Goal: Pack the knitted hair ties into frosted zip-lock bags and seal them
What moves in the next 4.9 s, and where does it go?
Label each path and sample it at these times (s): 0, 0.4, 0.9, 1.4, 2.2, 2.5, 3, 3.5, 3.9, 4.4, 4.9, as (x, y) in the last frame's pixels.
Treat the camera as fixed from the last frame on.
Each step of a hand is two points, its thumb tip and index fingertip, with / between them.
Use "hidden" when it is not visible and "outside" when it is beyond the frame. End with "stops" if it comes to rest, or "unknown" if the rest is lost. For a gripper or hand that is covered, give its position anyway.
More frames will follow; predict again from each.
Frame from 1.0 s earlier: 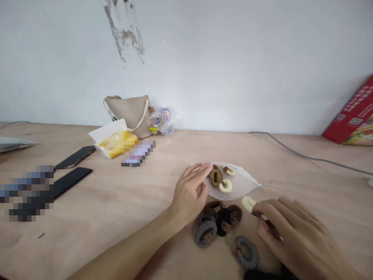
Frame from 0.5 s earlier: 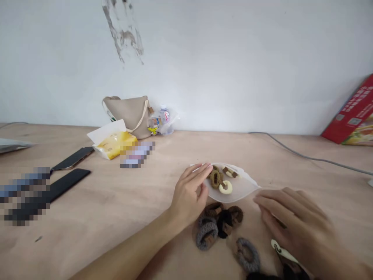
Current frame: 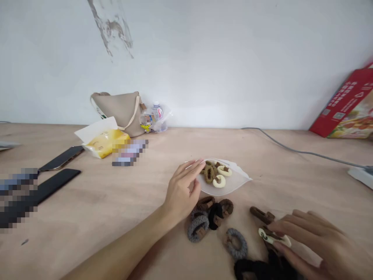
frosted zip-lock bag: (224, 178) (223, 178) (222, 179) (224, 180) (197, 166) (200, 166) (208, 170) (213, 173) (221, 178) (225, 182) (229, 184)
cream knitted hair tie: (274, 238) (274, 220) (222, 171) (222, 171) hidden hidden hidden hidden hidden hidden hidden
brown knitted hair tie: (262, 215) (262, 215) (262, 215) (262, 215) (262, 215) (248, 177) (254, 174) (251, 172) (279, 171) (206, 169) hidden
brown knitted hair tie: hidden hidden hidden hidden hidden hidden hidden hidden (259, 192) (259, 192) (279, 198)
grey knitted hair tie: (236, 243) (236, 243) (236, 243) (236, 243) (253, 245) (261, 245) (267, 243) stops
left hand: (195, 177)/(207, 164) (194, 178)/(206, 164) (194, 178)/(207, 164) (195, 178)/(208, 163) (176, 167)/(183, 147) (179, 168)/(186, 149) (185, 172)/(193, 152) (189, 174)/(198, 156) (195, 178)/(206, 162) (197, 180)/(208, 162) (200, 183)/(212, 165)
right hand: (280, 239)/(268, 230) (287, 224)/(268, 210) (251, 209)/(233, 205) unknown

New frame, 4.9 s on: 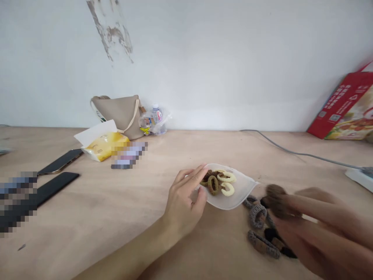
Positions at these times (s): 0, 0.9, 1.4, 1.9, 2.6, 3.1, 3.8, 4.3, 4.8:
frosted zip-lock bag: (228, 187) (231, 188) (229, 189) (233, 191) (234, 191) (237, 191) (236, 192) (237, 195) (232, 194)
brown knitted hair tie: (276, 201) (224, 180) (224, 180) hidden hidden hidden hidden hidden hidden
brown knitted hair tie: hidden (288, 208) (255, 196) (222, 184) hidden hidden hidden hidden hidden
black knitted hair tie: (281, 241) (281, 241) (281, 241) (281, 241) (281, 241) (256, 223) (225, 199) (225, 199) hidden
black knitted hair tie: (306, 237) (306, 237) (306, 237) (306, 237) (308, 233) (312, 237) (317, 240) (269, 218) (221, 195)
left hand: (199, 186)/(210, 168) (203, 189)/(217, 171) (202, 190)/(216, 173) (205, 190)/(218, 172) (207, 192)/(219, 174) (207, 191)/(220, 174) stops
right hand: (269, 216)/(263, 212) (299, 207)/(292, 206) unknown

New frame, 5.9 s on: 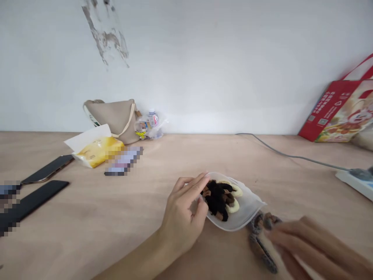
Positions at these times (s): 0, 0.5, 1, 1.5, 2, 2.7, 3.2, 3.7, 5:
frosted zip-lock bag: (230, 202) (227, 203) (232, 204) (231, 203) (228, 202) (231, 205) (239, 209) (243, 209) (233, 247)
grey knitted hair tie: (263, 254) (277, 242) (290, 230) (217, 184) hidden hidden hidden hidden hidden
grey knitted hair tie: (272, 223) (237, 218) (237, 218) (237, 218) (237, 218) (237, 218) hidden hidden hidden
grey knitted hair tie: (256, 223) (256, 223) (256, 223) (256, 223) (256, 214) (223, 203) hidden hidden hidden
grey knitted hair tie: hidden hidden hidden hidden hidden (290, 211) (255, 204) hidden hidden
left hand: (198, 197)/(214, 177) (198, 197)/(212, 177) (200, 196)/(214, 177) (199, 196)/(213, 176) (200, 195)/(215, 176) (199, 196)/(215, 176) (201, 188)/(222, 176) (202, 200)/(199, 207) outside/(237, 218)
right hand: (272, 245)/(259, 234) (268, 229)/(254, 216) (302, 249)/(290, 232) (268, 232)/(258, 224) (277, 244)/(265, 234) (281, 225)/(274, 216) (288, 208)/(275, 203) (305, 193)/(291, 190) (241, 266)/(228, 223)

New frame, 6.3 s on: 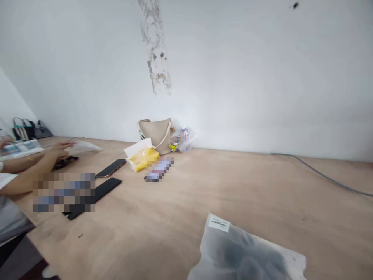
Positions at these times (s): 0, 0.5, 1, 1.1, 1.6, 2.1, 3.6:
frosted zip-lock bag: (248, 257) (269, 255) (276, 271) (277, 264) (271, 246) (264, 200) (249, 196)
left hand: (256, 265)/(272, 264) outside/(255, 271) (229, 238)/(225, 246) (236, 226)/(234, 244) (234, 213)/(233, 230) (227, 181)/(224, 192) (228, 202)/(235, 191)

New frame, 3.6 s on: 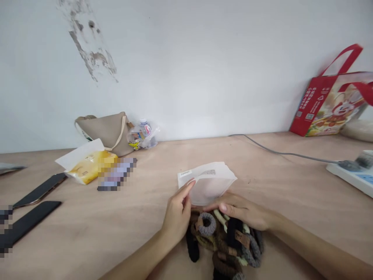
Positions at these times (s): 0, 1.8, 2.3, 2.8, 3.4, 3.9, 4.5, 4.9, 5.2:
frosted zip-lock bag: (209, 182) (207, 188) (206, 190) (209, 192) (210, 188) (216, 193) (214, 195) stops
grey-brown knitted hair tie: hidden (252, 249) (252, 249) (263, 232) (207, 179) (207, 179) (207, 179) hidden hidden
grey knitted hair tie: (252, 250) (252, 250) (252, 250) (252, 250) (252, 250) (250, 230) (201, 190) (201, 190) hidden
cream knitted hair tie: hidden (229, 226) (229, 226) (229, 226) (229, 226) (229, 226) (231, 227) (228, 223) (227, 210)
cream knitted hair tie: hidden (234, 223) (234, 223) (234, 223) (234, 223) (234, 223) (234, 223) (234, 223) (222, 214)
left hand: (190, 194)/(197, 181) (188, 198)/(203, 182) (182, 198)/(196, 176) (183, 203)/(201, 184) (181, 200)/(196, 176) (185, 202)/(201, 177) (185, 203)/(202, 177) stops

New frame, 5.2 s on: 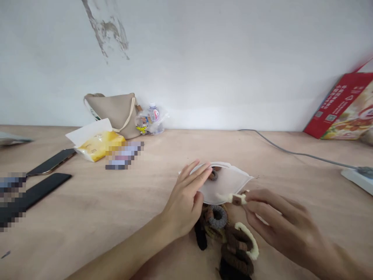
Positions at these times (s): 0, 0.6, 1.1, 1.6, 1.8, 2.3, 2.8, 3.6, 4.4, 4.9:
frosted zip-lock bag: (223, 183) (222, 183) (218, 183) (216, 182) (217, 182) (217, 182) (217, 182) (215, 182) stops
cream knitted hair tie: (238, 199) (212, 178) (212, 178) hidden hidden hidden hidden hidden hidden hidden
cream knitted hair tie: (234, 202) (216, 190) (206, 183) hidden hidden hidden hidden hidden hidden hidden
cream knitted hair tie: (249, 240) (249, 240) (249, 240) (249, 240) (249, 240) (247, 232) (209, 187) (209, 187) hidden hidden
black knitted hair tie: (200, 234) (200, 234) (200, 234) (200, 234) (200, 234) (200, 234) (200, 234) (200, 234) (200, 233) (216, 177)
brown knitted hair tie: hidden hidden hidden hidden hidden hidden hidden (204, 213) (210, 188) (210, 188)
left hand: (194, 190)/(215, 169) (194, 191)/(212, 166) (193, 189)/(207, 164) (192, 188)/(206, 162) (192, 189)/(206, 162) (192, 189)/(206, 164) (192, 189)/(208, 162) (191, 186)/(205, 159) stops

